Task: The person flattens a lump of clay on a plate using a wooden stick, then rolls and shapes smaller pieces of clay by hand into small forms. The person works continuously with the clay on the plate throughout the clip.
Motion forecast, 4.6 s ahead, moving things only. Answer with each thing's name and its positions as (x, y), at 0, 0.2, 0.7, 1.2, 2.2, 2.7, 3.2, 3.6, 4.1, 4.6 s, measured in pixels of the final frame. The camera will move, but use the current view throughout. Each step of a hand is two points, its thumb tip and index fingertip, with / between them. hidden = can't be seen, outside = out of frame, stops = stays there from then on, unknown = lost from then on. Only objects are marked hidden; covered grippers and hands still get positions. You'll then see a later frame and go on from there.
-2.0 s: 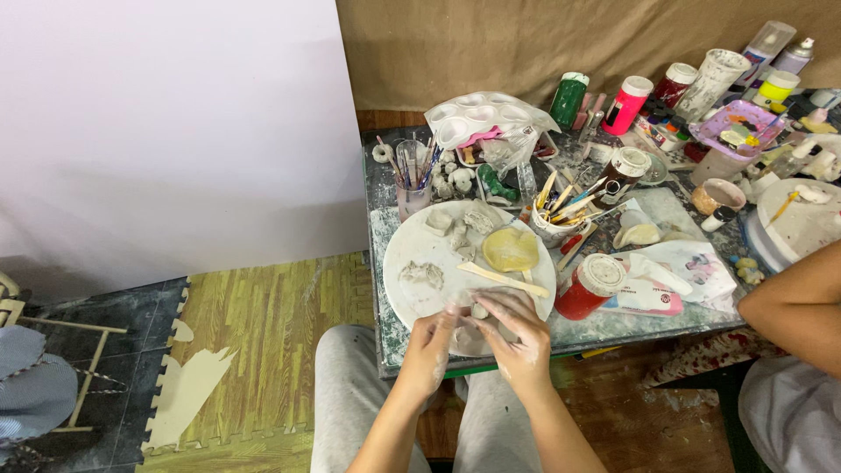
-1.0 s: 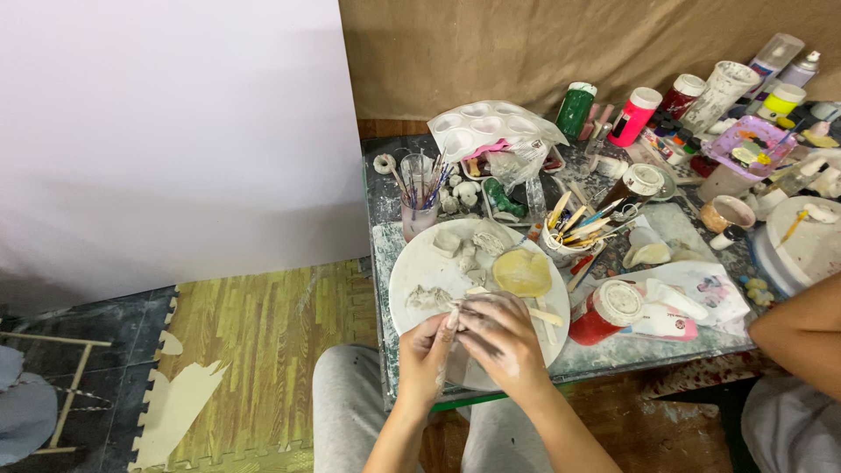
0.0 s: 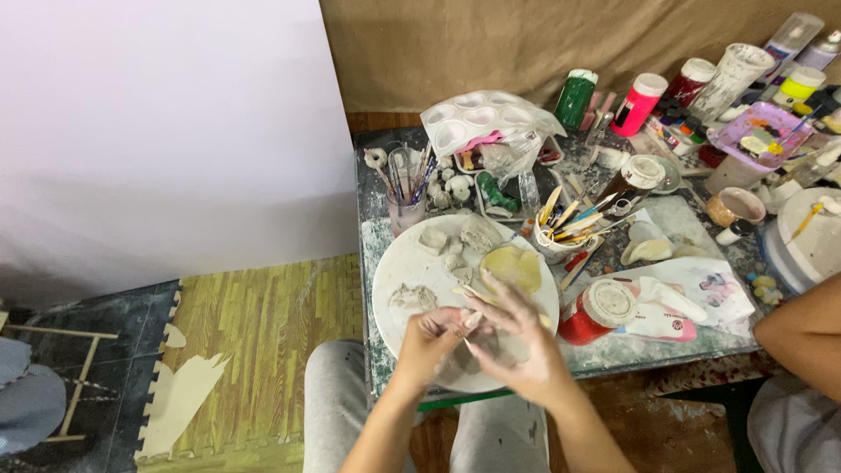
small hand-shaped clay piece: (469, 319) (476, 327) (470, 318) (455, 312) (480, 312) (477, 308) (478, 310) (477, 308) (481, 313) (486, 312)
left hand: (475, 324)/(484, 324) (474, 332)/(481, 332) (462, 313)/(479, 326) (458, 309)/(471, 318) (470, 302)/(488, 313) (472, 310)/(478, 305) (471, 313)/(477, 306) (475, 311)/(483, 307) (476, 313)/(487, 310) (477, 316)/(488, 314)
right hand: (470, 340)/(498, 278) (483, 344)/(496, 286) (479, 332)/(479, 292) (471, 323)/(471, 299) (476, 325)/(480, 295) (476, 326)/(478, 293) (476, 337)/(480, 298) (485, 328)/(482, 292) (482, 327)/(474, 318) (493, 318)/(474, 334)

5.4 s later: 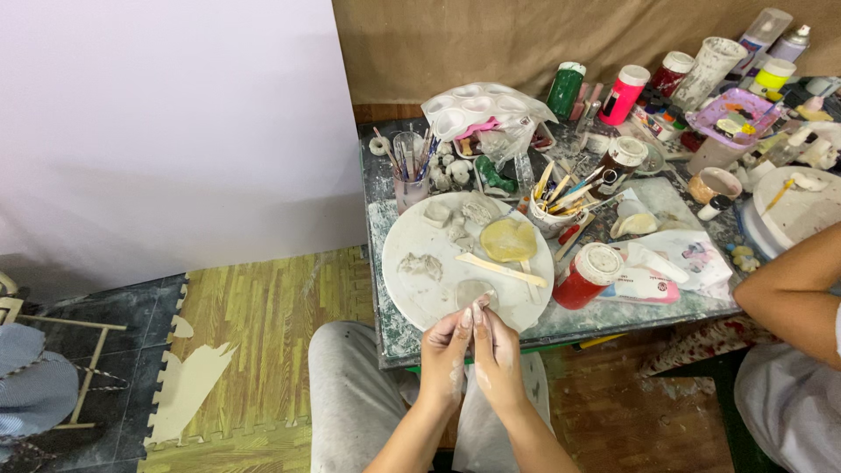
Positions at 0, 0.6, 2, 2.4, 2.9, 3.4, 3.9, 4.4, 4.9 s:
small hand-shaped clay piece: (476, 307) (461, 307) (425, 268) (442, 271) (445, 271) (441, 273) (447, 274) (451, 280) (466, 295)
left hand: (469, 318)/(482, 309) (449, 300)/(454, 279) (412, 267)/(424, 254) (428, 272)/(442, 255) (427, 270)/(446, 255) (420, 272)/(448, 259) (429, 272)/(452, 260) (432, 277)/(456, 267) (451, 285)/(474, 277)
right hand: (478, 318)/(469, 314) (480, 322)/(490, 299) (455, 214)/(451, 192) (468, 318)/(462, 301) (467, 324)/(463, 307) (449, 320)/(455, 298) (467, 320)/(473, 305) (467, 329)/(474, 310) (471, 311)/(488, 274)

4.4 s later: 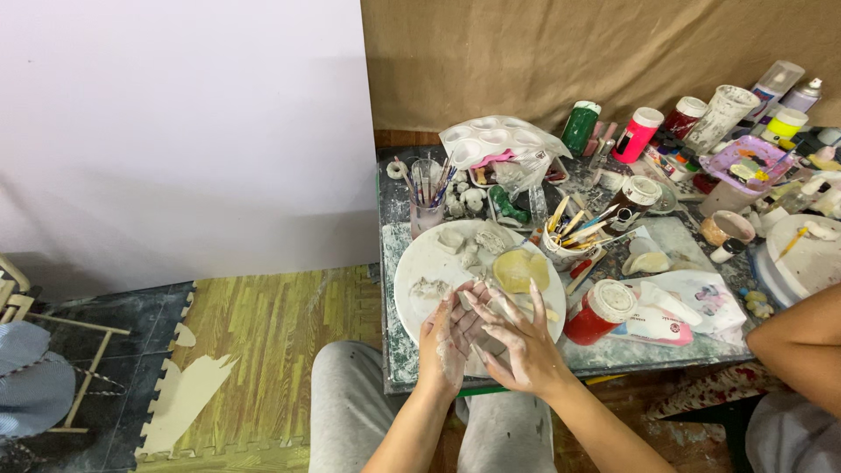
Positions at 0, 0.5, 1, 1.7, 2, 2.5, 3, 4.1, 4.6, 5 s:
small hand-shaped clay piece: (467, 300) (481, 315) (488, 328) (489, 318) (477, 322) (473, 324) (472, 320) (471, 327) stops
left hand: (448, 295)/(471, 286) (466, 304)/(488, 298) (475, 319)/(490, 316) (458, 316)/(481, 305) (444, 311)/(482, 298) (444, 311)/(485, 300) (446, 308)/(485, 298) (460, 308)/(486, 292) stops
right hand: (480, 350)/(489, 330) (485, 331)/(505, 295) (493, 342)/(522, 307) (490, 332)/(510, 317) (484, 357)/(481, 321) (502, 389)/(487, 340) (511, 389)/(495, 330) (510, 389)/(496, 347) (498, 381)/(491, 343) (506, 378)/(500, 346)

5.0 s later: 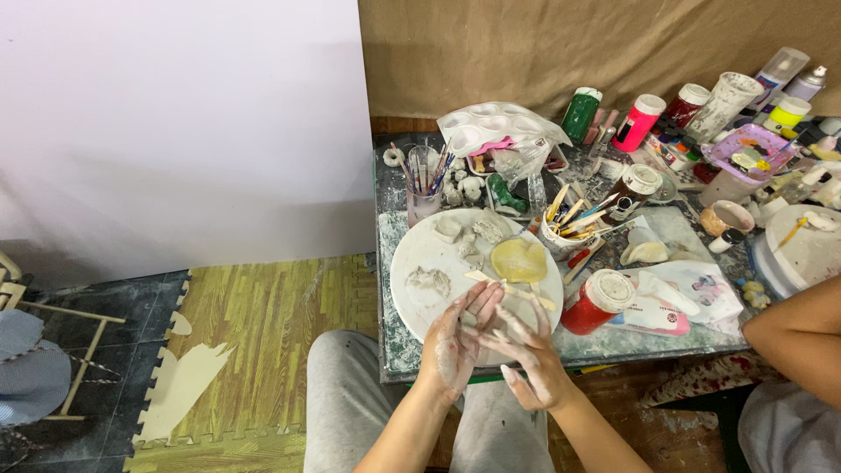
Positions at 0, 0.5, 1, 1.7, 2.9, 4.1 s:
small hand-shaped clay piece: (468, 319) (467, 318) (467, 316) (465, 318) (476, 326) (490, 326)
left hand: (459, 297)/(484, 281) (457, 296)/(481, 281) (455, 295)/(477, 278) (455, 295)/(478, 279) (446, 295)/(482, 287) (477, 315)/(488, 296)
right hand: (501, 365)/(496, 333) (502, 365)/(491, 323) (492, 368)/(497, 337) (489, 371)/(497, 335) (477, 345)/(476, 312) (488, 342)/(501, 332)

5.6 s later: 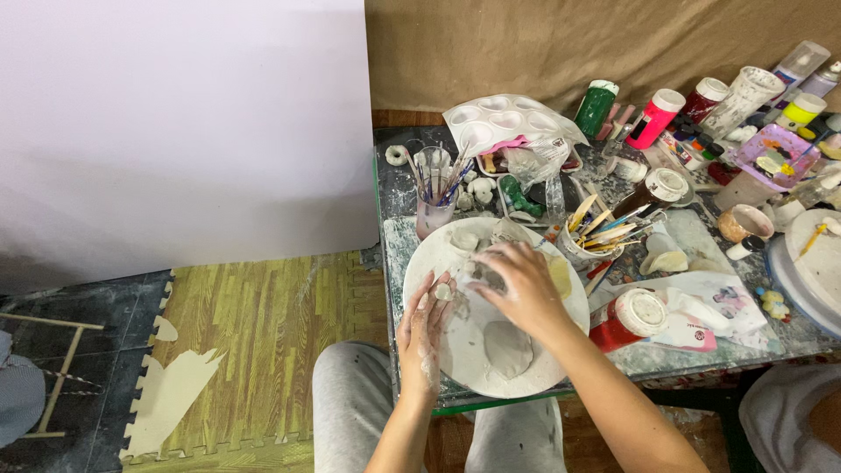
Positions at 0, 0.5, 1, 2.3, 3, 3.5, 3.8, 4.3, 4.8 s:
small hand-shaped clay piece: (443, 290) (445, 292) (447, 290) (458, 294) (460, 297) (467, 295) (461, 296) (435, 288) (459, 299)
small rough gray clay scrap: hidden hidden (502, 267) (473, 292) (479, 292) (481, 287) (476, 286) (473, 264) (474, 275)
left hand: (422, 301)/(431, 275) (424, 300)/(434, 275) (425, 297)/(437, 273) (467, 313)/(459, 278) (457, 299)/(435, 263) (459, 306)/(416, 271) (452, 307)/(415, 276) (431, 293)/(411, 266) (459, 299)/(448, 269)
right hand: (471, 290)/(475, 257) (486, 289)/(508, 268) (500, 273)/(502, 261) (481, 296)/(476, 284) (480, 295)/(483, 289) (475, 301)/(483, 296) (474, 300)/(473, 296) (476, 262)/(484, 244) (466, 304)/(462, 303)

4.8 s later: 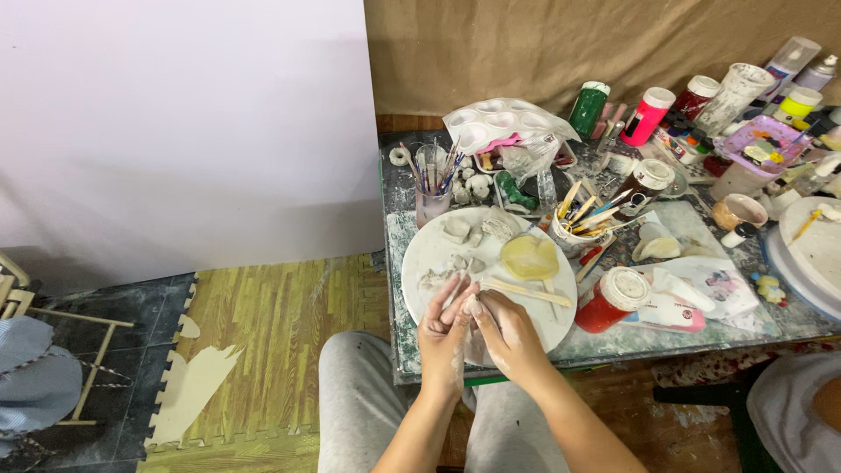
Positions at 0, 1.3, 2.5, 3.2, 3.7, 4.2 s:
small hand-shaped clay piece: (469, 304) (495, 307) (515, 330) (501, 322) (506, 324) (514, 332)
left hand: (469, 304)/(459, 275) (489, 317)/(473, 285) (506, 336)/(505, 313) (497, 329)/(498, 299) (500, 332)/(485, 293) (506, 330)/(495, 293)
right hand: (476, 308)/(472, 308) (506, 308)/(481, 311) (523, 336)/(503, 341) (508, 332)/(505, 321) (509, 335)/(495, 332) (523, 335)/(513, 331)

